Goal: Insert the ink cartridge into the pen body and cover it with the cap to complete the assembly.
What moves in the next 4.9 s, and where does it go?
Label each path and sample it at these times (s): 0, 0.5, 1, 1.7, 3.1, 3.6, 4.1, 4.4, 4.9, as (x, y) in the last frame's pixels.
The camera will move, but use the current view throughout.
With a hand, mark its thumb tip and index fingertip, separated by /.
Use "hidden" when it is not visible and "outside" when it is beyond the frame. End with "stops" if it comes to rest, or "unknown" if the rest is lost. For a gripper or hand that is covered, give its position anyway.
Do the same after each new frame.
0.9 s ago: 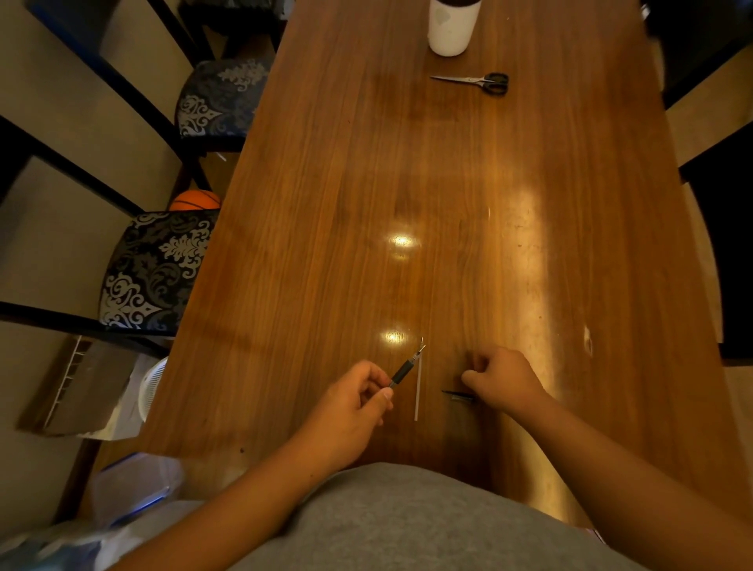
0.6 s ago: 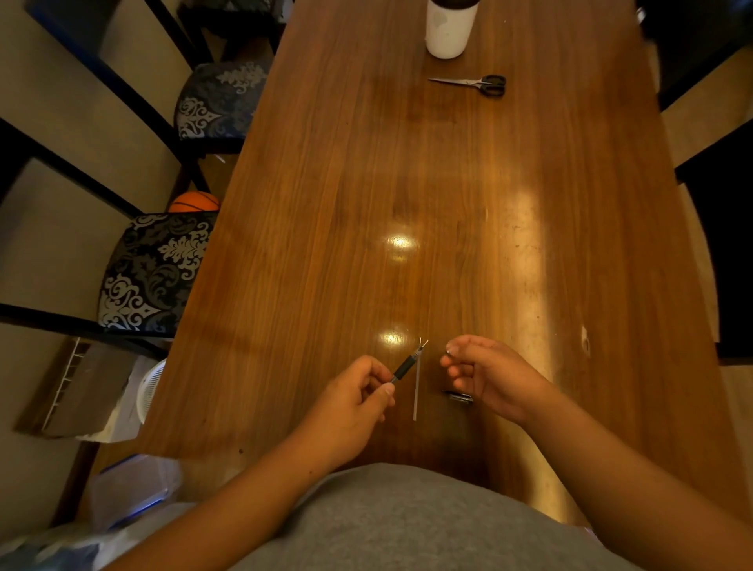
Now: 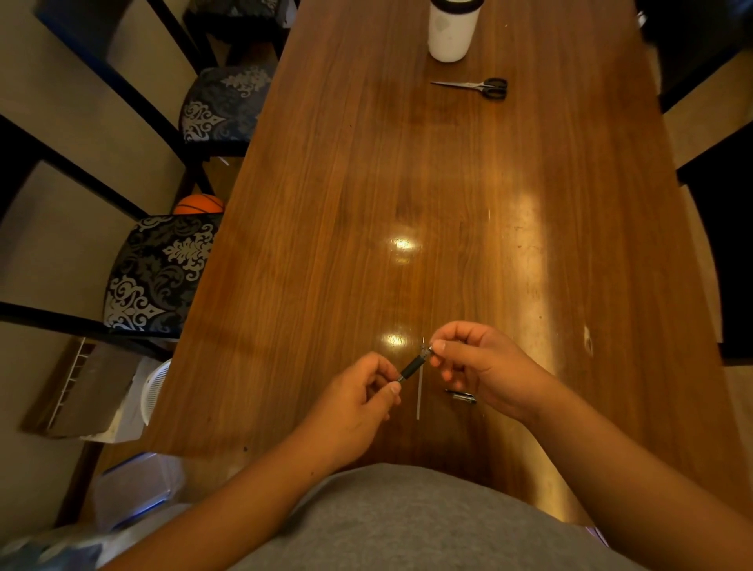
pen body with black grip: (408, 371) (407, 360) (393, 354) (340, 344) (358, 363) (360, 365) (356, 375) (348, 393) (358, 401)
small metal pen tip cone: (429, 350) (424, 338) (417, 325) (362, 317) (383, 340) (383, 350) (382, 359) (373, 377) (383, 385)
left hand: (397, 384)/(403, 381) (394, 371)/(408, 375) (377, 366)/(392, 370) (329, 357)/(341, 360) (345, 370)/(362, 378) (348, 376)/(352, 376) (345, 390)/(346, 383) (336, 407)/(337, 400) (349, 415)/(349, 409)
right hand: (431, 346)/(429, 347) (421, 329)/(429, 341) (404, 329)/(404, 337) (350, 321)/(350, 330) (374, 343)/(370, 343) (386, 347)/(373, 349) (446, 368)/(439, 365) (471, 402)/(477, 390) (455, 403)/(462, 400)

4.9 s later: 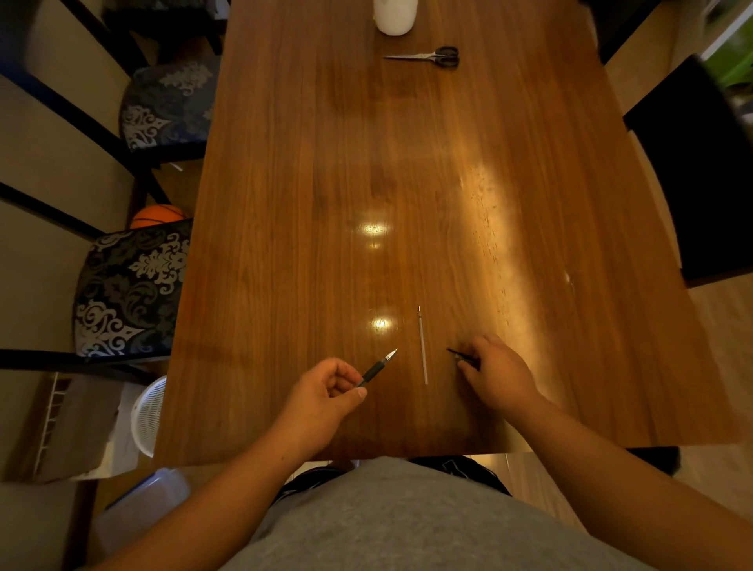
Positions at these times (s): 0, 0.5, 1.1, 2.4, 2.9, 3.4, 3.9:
pen body with black grip: (371, 373) (379, 330) (381, 329) (385, 306) (370, 319) (380, 330) (390, 333)
small metal pen tip cone: (392, 353) (400, 307) (407, 307) hidden hidden hidden hidden
pen cap with black clip: (464, 356) (466, 314) (428, 298) (412, 284) (384, 298) (390, 312) (397, 313)
left hand: (364, 388)/(363, 382) (371, 347)/(374, 342) (373, 347)/(374, 338) (376, 317)/(380, 318) (362, 336)/(366, 333) (375, 339)/(374, 342) (390, 341)/(384, 345)
right hand: (459, 362)/(464, 359) (465, 310)/(460, 310) (431, 292)/(422, 292) (408, 279)/(399, 284) (457, 353)/(467, 316) (468, 379)/(479, 327) (471, 378)/(482, 333)

